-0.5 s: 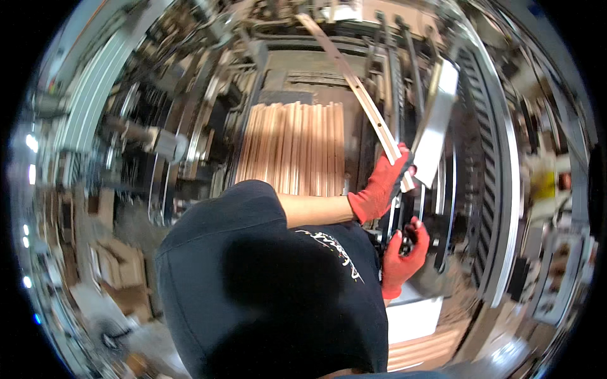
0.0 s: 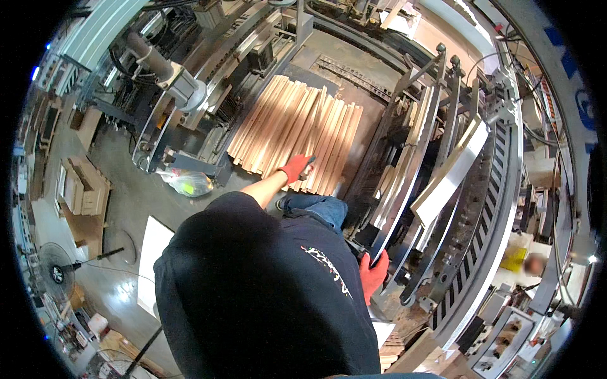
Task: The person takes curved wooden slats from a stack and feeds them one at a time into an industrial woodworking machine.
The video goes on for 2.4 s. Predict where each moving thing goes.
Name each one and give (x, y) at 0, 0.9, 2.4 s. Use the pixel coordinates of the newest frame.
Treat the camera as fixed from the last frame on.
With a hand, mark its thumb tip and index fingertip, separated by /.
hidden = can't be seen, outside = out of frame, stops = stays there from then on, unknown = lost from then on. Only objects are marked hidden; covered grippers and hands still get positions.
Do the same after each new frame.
curved wooden slat with drilled holes: (315, 130) (301, 136) hidden
left hand: (313, 156)/(312, 162) (291, 179)/(283, 175) (402, 186)/(404, 169)
right hand: (370, 257)/(382, 251) (371, 260)/(382, 254) (307, 341)/(311, 345)

